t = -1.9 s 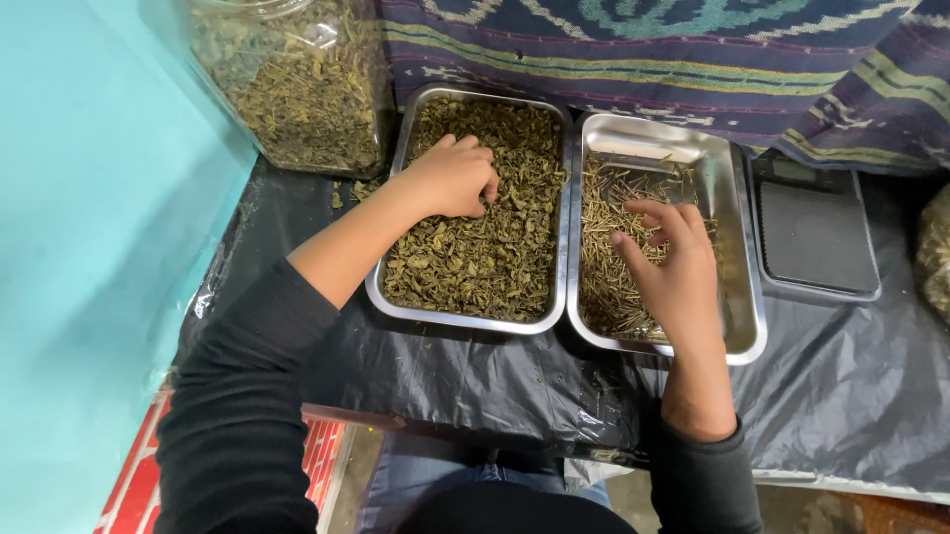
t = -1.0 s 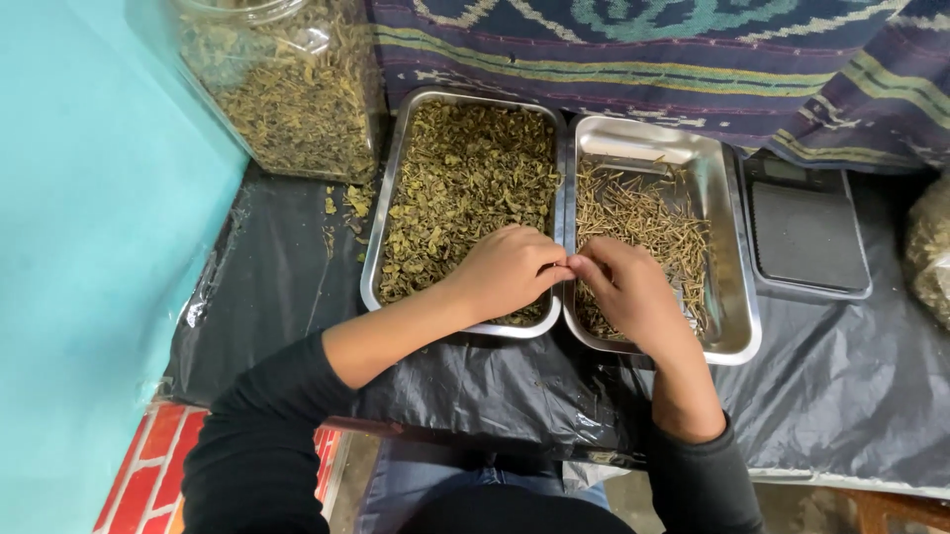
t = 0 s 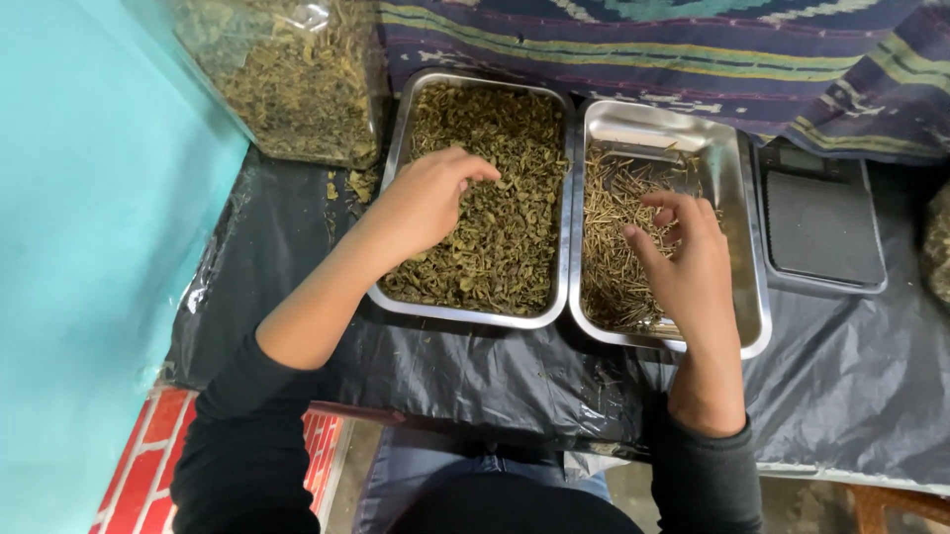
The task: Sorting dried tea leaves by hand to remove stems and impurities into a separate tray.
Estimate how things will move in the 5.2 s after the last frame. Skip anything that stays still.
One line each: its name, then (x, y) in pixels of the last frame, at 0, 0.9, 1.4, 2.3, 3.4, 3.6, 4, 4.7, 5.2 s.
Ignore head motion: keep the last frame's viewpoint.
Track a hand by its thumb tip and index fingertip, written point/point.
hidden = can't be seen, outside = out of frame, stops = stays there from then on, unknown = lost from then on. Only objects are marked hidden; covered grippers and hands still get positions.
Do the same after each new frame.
small dried tea stem: hidden hidden hidden hidden hidden hidden hidden (505, 280) (542, 263)
left hand: (453, 190)/(496, 182) (472, 283)/(470, 275) (485, 253)/(482, 254) (476, 306)/(478, 303) (550, 276)/(532, 274) (522, 266)/(508, 258) (505, 271)/(493, 269) (499, 281)/(498, 278) (541, 267)/(526, 264)
right hand: (628, 231)/(646, 205) (613, 236)/(627, 209) (578, 247)/(588, 221) (650, 219)/(673, 216) (542, 270)/(547, 265) (592, 232)/(596, 233) (641, 210)/(667, 204) (584, 237)/(599, 222) (542, 271)/(551, 264)

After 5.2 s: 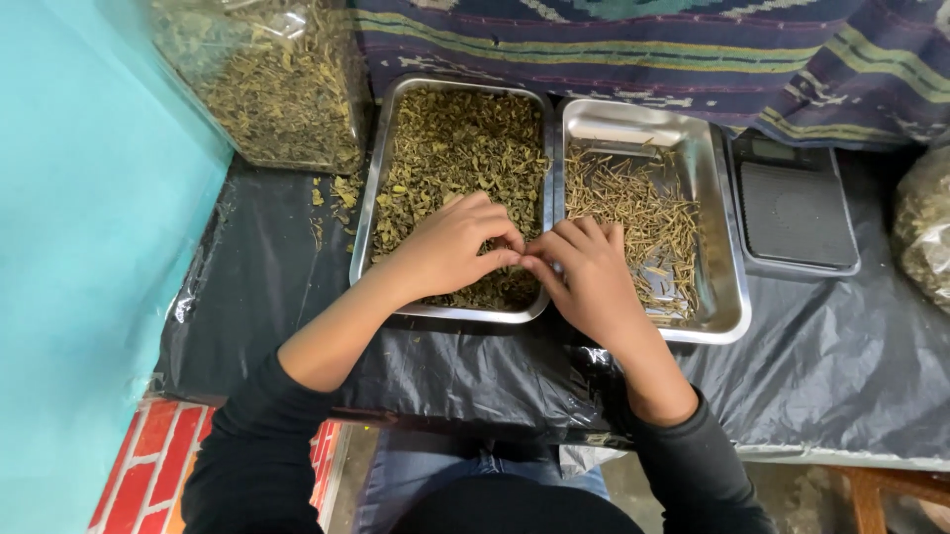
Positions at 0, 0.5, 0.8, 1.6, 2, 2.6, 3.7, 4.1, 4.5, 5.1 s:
left hand: (523, 258)/(509, 257) (467, 191)/(457, 189) (469, 194)/(462, 198) (483, 264)/(494, 253) (461, 238)/(474, 238) (465, 246)/(455, 251) (478, 231)/(474, 231) (458, 260)/(451, 262) (453, 264)/(443, 265) (512, 251)/(509, 247)
right hand: (525, 264)/(534, 256) (624, 233)/(642, 236) (623, 231)/(637, 241) (620, 221)/(628, 217) (617, 222)/(620, 216) (604, 223)/(607, 218) (592, 225)/(594, 217) (592, 224)/(594, 220) (587, 223)/(591, 221) (544, 247)/(539, 238)

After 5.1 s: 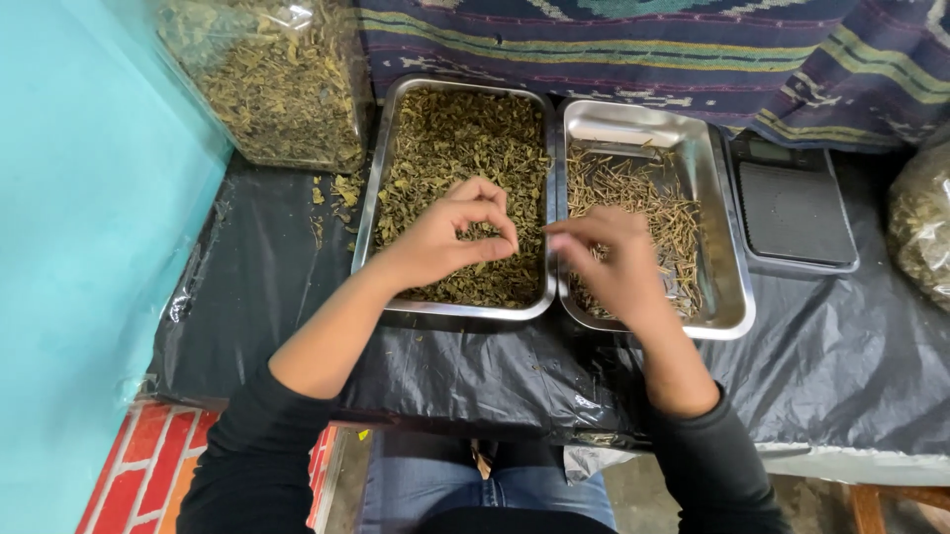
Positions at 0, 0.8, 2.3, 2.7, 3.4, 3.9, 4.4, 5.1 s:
small dried tea stem: hidden hidden hidden hidden hidden (491, 242) (521, 252) hidden
left hand: (516, 246)/(512, 244) (497, 246)/(496, 250) (477, 225)/(474, 225) (444, 256)/(454, 249) (467, 250)/(463, 248) (492, 246)/(483, 242) (521, 255)/(512, 251) (491, 265)/(492, 263)
right hand: (547, 245)/(542, 235) (606, 225)/(623, 188) (591, 225)/(594, 213) (592, 226)/(592, 214) (586, 227)/(587, 213) (580, 230)/(582, 218) (515, 263)/(513, 250) (614, 212)/(636, 190)

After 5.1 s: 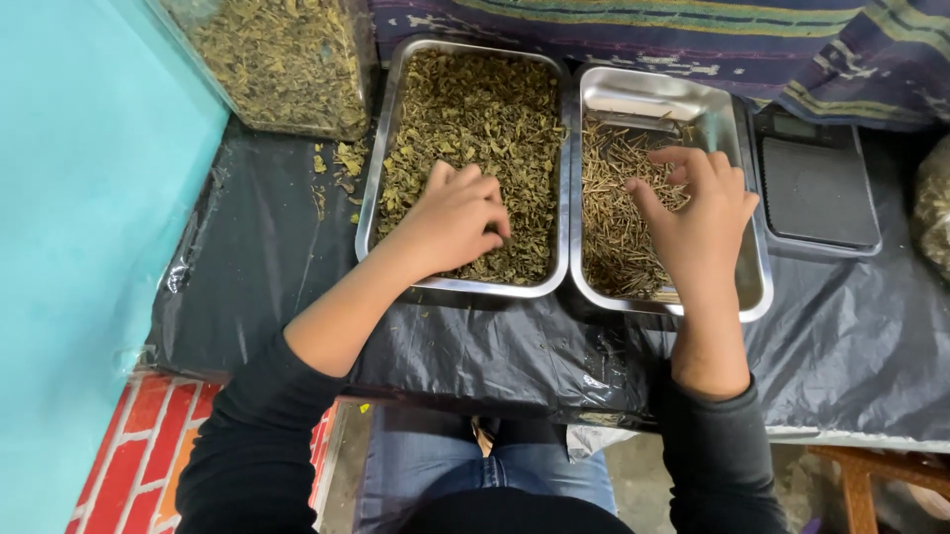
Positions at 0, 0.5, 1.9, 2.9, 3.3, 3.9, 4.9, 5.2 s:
left hand: (499, 241)/(501, 240) (501, 203)/(506, 199) (448, 188)/(449, 185) (545, 213)/(547, 210) (499, 226)/(496, 225) (464, 180)/(470, 175) (439, 201)/(479, 215) (446, 155)/(478, 148)
right hand: (631, 188)/(656, 165) (621, 185)/(635, 169) (610, 189)/(616, 180) (548, 226)/(545, 225) (635, 184)/(649, 154) (625, 184)/(634, 156) (619, 186)/(628, 162) (620, 182)/(627, 162)

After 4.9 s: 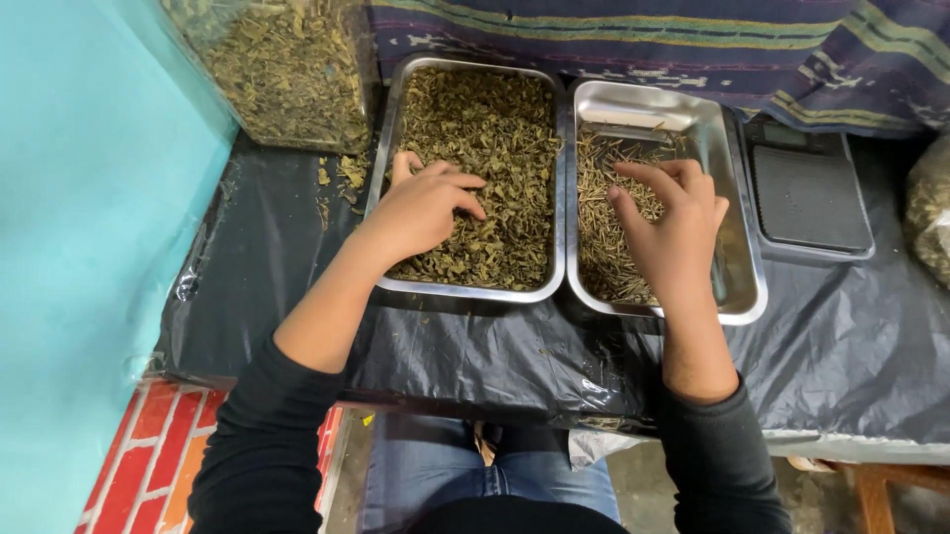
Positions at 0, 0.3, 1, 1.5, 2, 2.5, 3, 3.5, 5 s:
small dried tea stem: hidden hidden hidden hidden (497, 200) (536, 230) hidden hidden hidden
left hand: (438, 210)/(478, 223) (445, 167)/(476, 160) (476, 165)/(498, 156) (472, 212)/(476, 211) (482, 200)/(481, 203) (534, 234)/(524, 237) (462, 201)/(471, 200) (473, 202)/(462, 206) (460, 228)/(447, 234)
right hand: (612, 193)/(620, 171) (613, 190)/(619, 171) (612, 192)/(618, 175) (608, 195)/(610, 178) (593, 197)/(598, 184) (536, 233)/(543, 229) (651, 183)/(672, 174) (630, 190)/(647, 176) (636, 184)/(654, 180)

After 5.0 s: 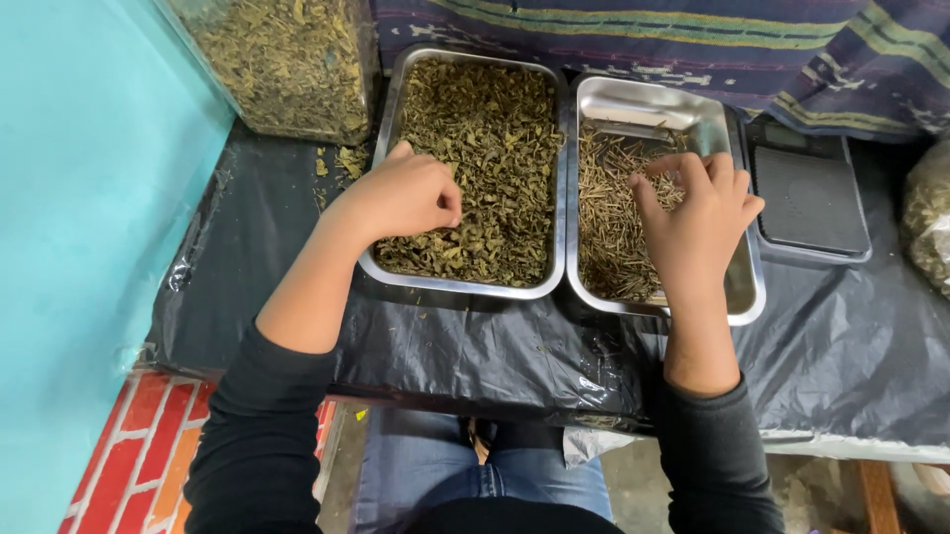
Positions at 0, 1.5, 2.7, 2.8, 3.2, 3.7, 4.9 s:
small dried tea stem: hidden hidden (483, 211) (497, 221) (517, 242) hidden hidden
left hand: (460, 223)/(446, 229) (488, 225)/(466, 222) (475, 210)/(465, 220) (498, 216)/(490, 224) (518, 251)/(507, 251) (405, 109)/(429, 88) (483, 255)/(483, 249)
right hand: (638, 182)/(656, 178) (559, 203)/(570, 192) (601, 185)/(611, 182) (575, 201)/(578, 190) (516, 249)/(525, 236) (601, 193)/(641, 209) (646, 184)/(656, 188)

